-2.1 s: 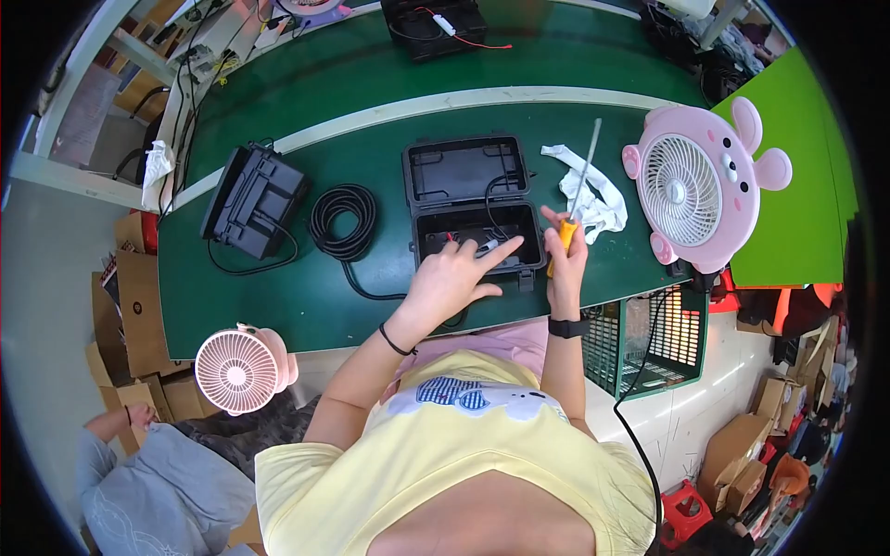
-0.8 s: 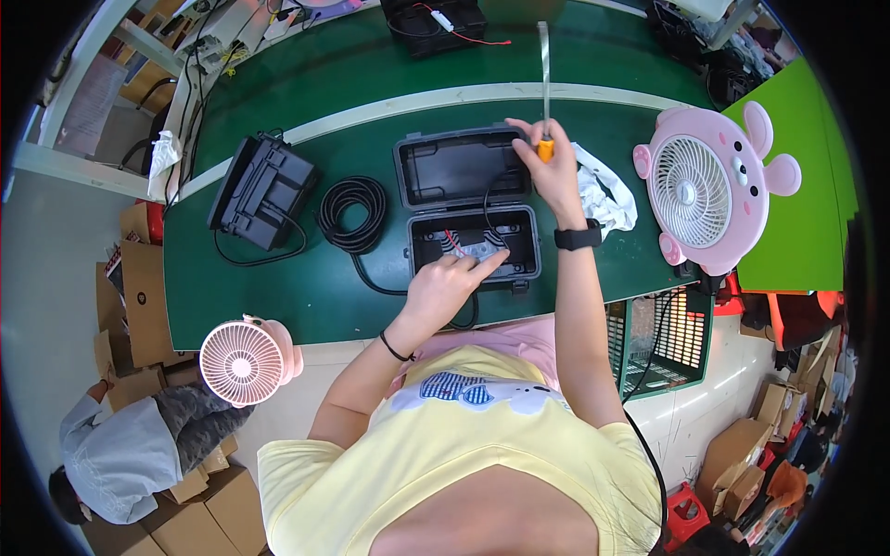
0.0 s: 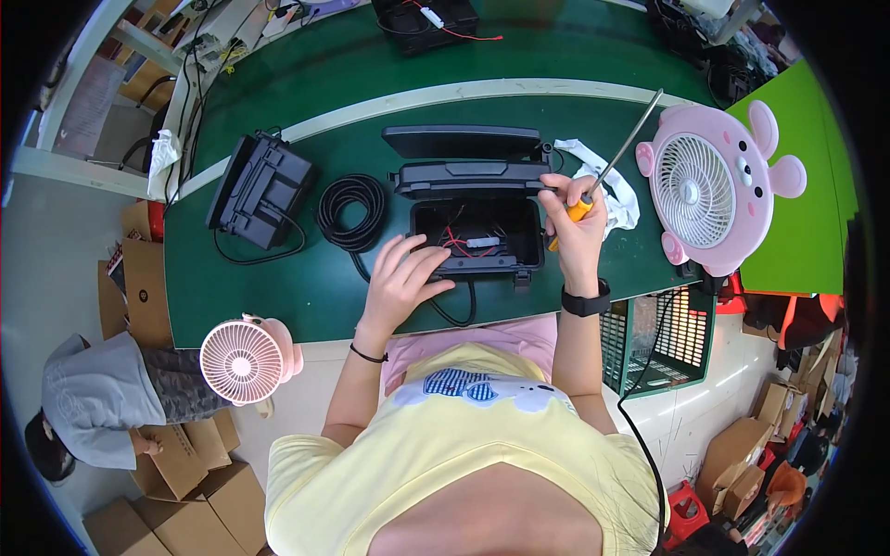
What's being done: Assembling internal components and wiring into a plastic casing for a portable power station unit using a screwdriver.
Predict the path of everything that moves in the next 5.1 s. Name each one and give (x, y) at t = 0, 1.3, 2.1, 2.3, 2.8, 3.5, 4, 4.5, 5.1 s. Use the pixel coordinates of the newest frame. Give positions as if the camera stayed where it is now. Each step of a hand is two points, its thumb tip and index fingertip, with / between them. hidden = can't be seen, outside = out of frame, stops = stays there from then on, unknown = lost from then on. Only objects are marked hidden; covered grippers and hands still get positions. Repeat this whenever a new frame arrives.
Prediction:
yellow-handled screwdriver: (595, 186) (576, 201) (573, 202) (573, 203) (577, 198) (565, 210) (564, 186) (549, 188) (560, 187)
black plastic case with solar panel lid: (470, 206) (468, 200) (468, 199) (468, 199) (467, 197) (467, 198) (462, 199) (467, 193) (457, 176)
left hand: (449, 280)/(445, 252) (448, 232)/(412, 219) (433, 220)/(407, 206) (428, 206)/(414, 196) (421, 208)/(393, 168) (418, 208)/(395, 171) (421, 218)/(396, 169) (425, 209)/(397, 160) (443, 194)/(405, 148)
right hand: (542, 193)/(570, 199) (537, 208)/(548, 216) (536, 208)/(546, 213) (536, 209)/(546, 214) (533, 204)/(545, 207) (517, 221)/(527, 211) (524, 196)/(530, 197) (514, 207)/(538, 200) (536, 211)/(552, 191)

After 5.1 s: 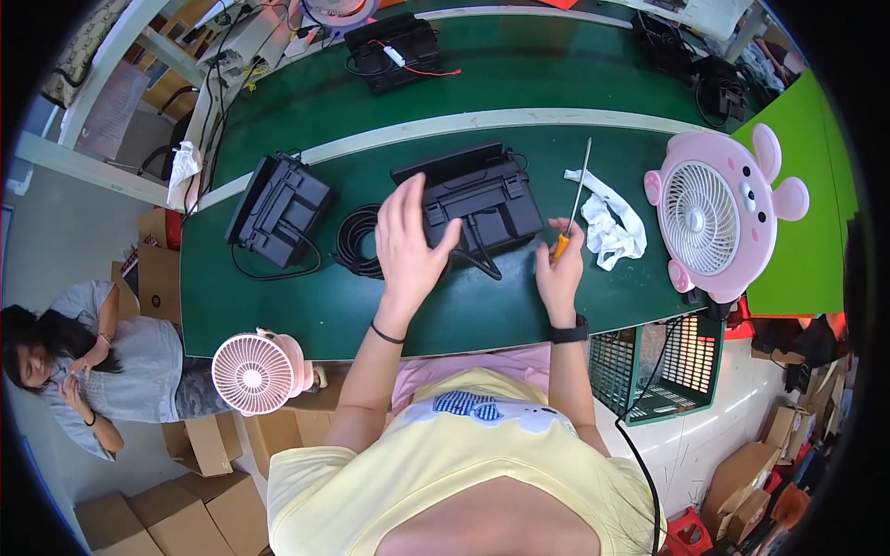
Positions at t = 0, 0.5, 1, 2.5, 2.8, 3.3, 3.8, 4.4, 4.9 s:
yellow-handled screwdriver: (572, 217) (581, 244) (582, 262) (532, 317) (526, 321) (525, 329) (512, 330) (506, 344) (505, 348)
black plastic case with solar panel lid: (473, 204) (489, 230) (483, 266) (479, 248) stops
black plastic case with solar panel lid: (394, 54) (394, 54) (390, 47) (451, 139) stops
red wire with white fuse holder: (394, 56) (394, 56) (395, 72) (455, 192) stops
left hand: (458, 222)/(423, 176) (506, 237)/(506, 192) (393, 87)/(387, 38) (475, 225)/(465, 206) (471, 223)/(464, 204) (457, 218)/(461, 209) (455, 216)/(461, 209) (454, 223)/(463, 213) (450, 225)/(460, 213)
right hand: (548, 240)/(564, 221) (556, 266)/(578, 238) (555, 278)/(578, 253) (545, 343)/(541, 320) (536, 350)/(535, 323) (538, 360)/(536, 330) (521, 363)/(521, 331) (512, 371)/(509, 337) (509, 368)/(502, 339)

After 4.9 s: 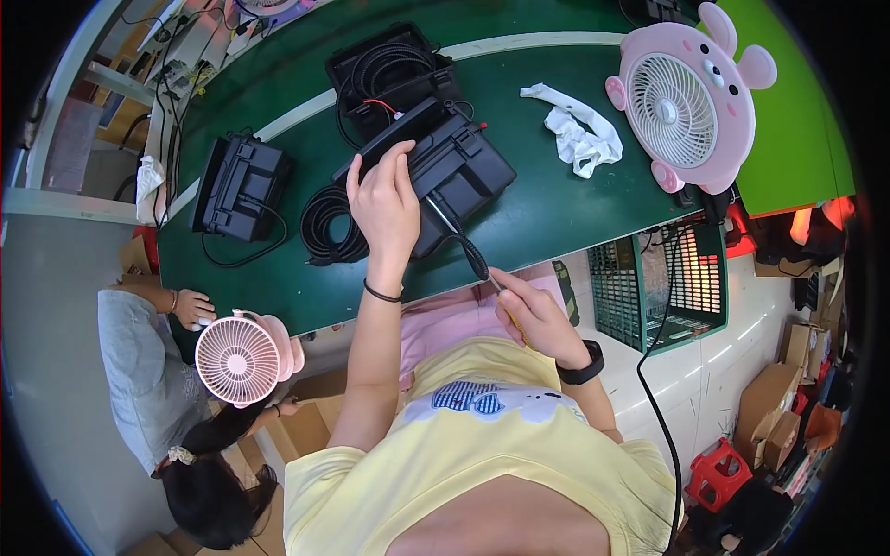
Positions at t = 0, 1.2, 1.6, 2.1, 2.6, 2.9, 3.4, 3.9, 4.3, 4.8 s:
yellow-handled screwdriver: (491, 279) (579, 178) (548, 164) (502, 175) (503, 179) (497, 176) (499, 178) (552, 178) (545, 161) (550, 169)
black plastic case with solar panel lid: (434, 175) (459, 228) (431, 226) (344, 229) (274, 188) (244, 188) (254, 187) stops
black plastic case with solar panel lid: (394, 78) (394, 78) (394, 78) (394, 78) (394, 78) (394, 78) (394, 78) (414, 126) (454, 168) (457, 173)
coiled black cable: (334, 225) (334, 225) (334, 225) (293, 216) (256, 246) (251, 246) (239, 246) stops
coiled black cable: (391, 74) (391, 74) (391, 74) (391, 74) (391, 74) (391, 74) (391, 74) (421, 135) (452, 182) (429, 181)
red wire with white fuse holder: (396, 115) (396, 115) (396, 115) (396, 115) (396, 115) (396, 115) (396, 115) (439, 186) (451, 259) (451, 259)
left hand: (402, 156)/(412, 145) (471, 300)/(487, 309) (427, 287)/(337, 231) (358, 270)/(278, 267) (278, 205)/(229, 249) (250, 191)/(208, 250) (395, 131)/(366, 100) (416, 202)/(401, 190) (442, 241)/(429, 200) (409, 188)/(392, 151)
right hand: (500, 299)/(486, 271) (537, 194)/(559, 191) (507, 191)/(527, 181) (467, 194)/(485, 190) (475, 195)/(485, 196) (472, 196)/(481, 197) (473, 193)/(482, 194) (518, 177)/(529, 181) (516, 187)/(530, 172) (516, 198)/(535, 182)

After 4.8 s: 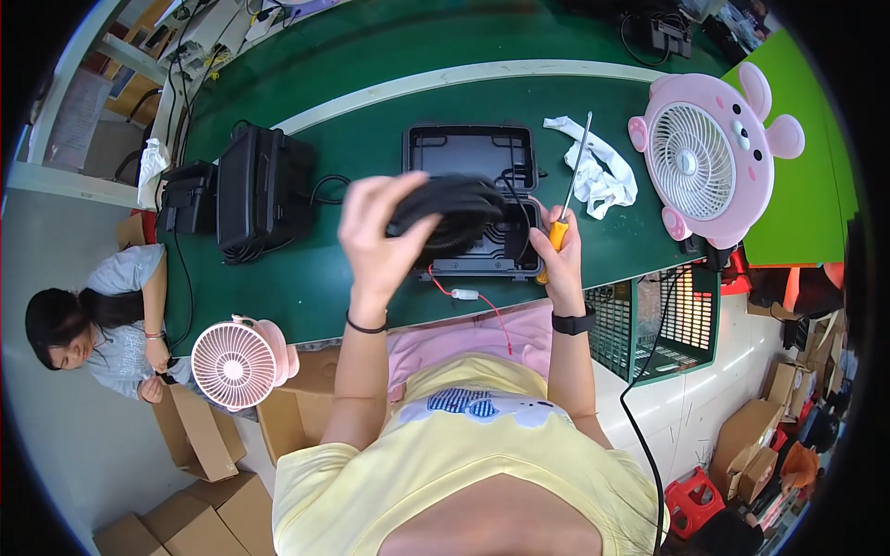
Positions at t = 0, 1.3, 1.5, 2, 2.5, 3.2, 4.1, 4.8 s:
yellow-handled screwdriver: (566, 207) (563, 206) (562, 205) (562, 205) (562, 206) (572, 144) (610, 149) (608, 155)
black plastic case with solar panel lid: (473, 200) (471, 200) (471, 200) (471, 201) (470, 200) (476, 218) (478, 183) (476, 183)
coiled black cable: (448, 213) (359, 205) stops
red wire with white fuse holder: (464, 295) (460, 299) (455, 311) (448, 247) (467, 255) (489, 266) (480, 246) (456, 234)
left hand: (426, 215)/(415, 178) (437, 294)/(450, 287) (434, 288)/(447, 279) (416, 256)/(451, 215) (520, 283)/(527, 227) (487, 291)/(518, 264) (476, 271)/(467, 239) (421, 261)/(431, 237)
right hand: (528, 232)/(549, 218) (528, 230)/(550, 218) (528, 229)/(548, 217) (527, 231)/(547, 218) (530, 233)/(548, 219) (538, 165)/(559, 157) (552, 149)/(582, 152) (552, 150)/(581, 157)

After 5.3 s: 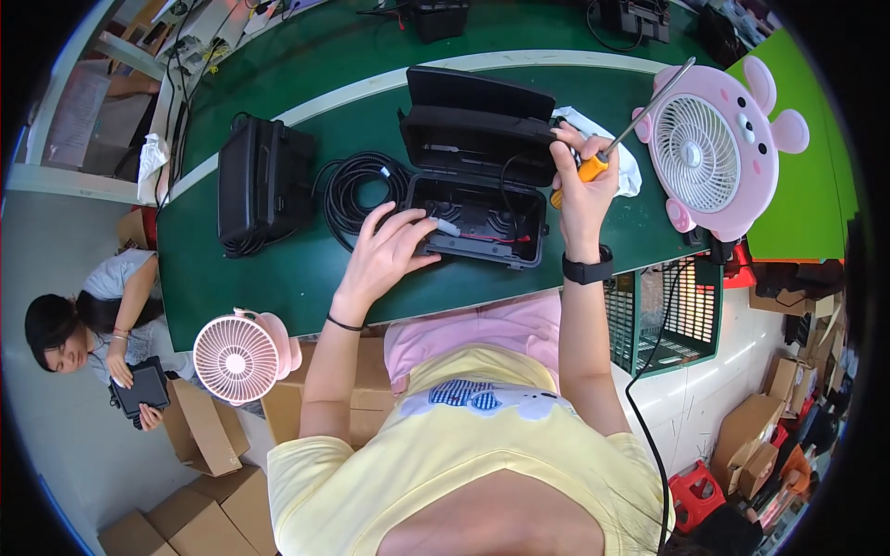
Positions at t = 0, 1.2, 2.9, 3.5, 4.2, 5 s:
yellow-handled screwdriver: (612, 147) (578, 150) (567, 153) (571, 173) (570, 167) (538, 267)
black plastic case with solar panel lid: (477, 174) (471, 171) (472, 156) (479, 184) (478, 182) (470, 172)
black plastic case with solar panel lid: (438, 17) (438, 17) (438, 17) (438, 17) (410, 33) (429, 58)
left hand: (432, 256)/(431, 227) (448, 207)/(419, 185) (430, 160)/(397, 127) (405, 64)/(402, 50) (438, 63)/(428, 54) (423, 132)/(415, 124)
right hand: (554, 144)/(583, 150) (534, 160)/(554, 172) (524, 170)/(552, 171) (533, 195)/(556, 192) (531, 191)/(554, 187) (547, 291)/(549, 262)

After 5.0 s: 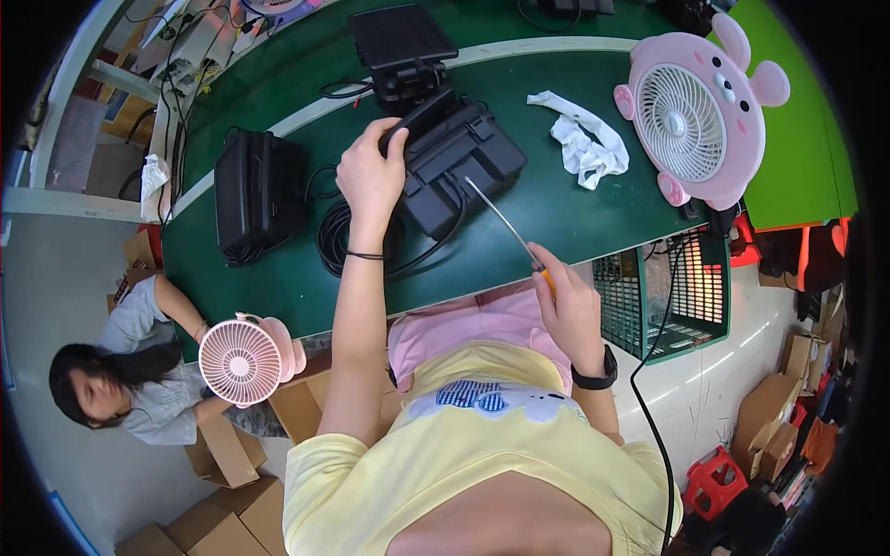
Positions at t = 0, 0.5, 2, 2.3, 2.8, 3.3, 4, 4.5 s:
yellow-handled screwdriver: (528, 252) (519, 235) (498, 257) (497, 259) (505, 283) (599, 184) (595, 197) (542, 179)
black plastic case with solar panel lid: (453, 164) (452, 164) (454, 166) (454, 166) (443, 179) (460, 209) (477, 239) (357, 182)
coiled black cable: (353, 239) (353, 239) (353, 239) (353, 239) (353, 239) (353, 239) (353, 239) (293, 247)
left hand: (404, 129)/(396, 123) (397, 131)/(392, 124) (400, 138)/(396, 128) (398, 141)/(392, 130) (377, 168)/(370, 155) (383, 223)/(379, 215) (468, 296)/(402, 229) (377, 222)/(292, 218)
right hand: (540, 276)/(539, 246) (534, 263)/(529, 233) (511, 292)/(508, 254) (509, 295)/(505, 258) (522, 317)/(518, 283) (563, 194)/(578, 198) (553, 218)/(578, 218) (513, 189)/(528, 199)

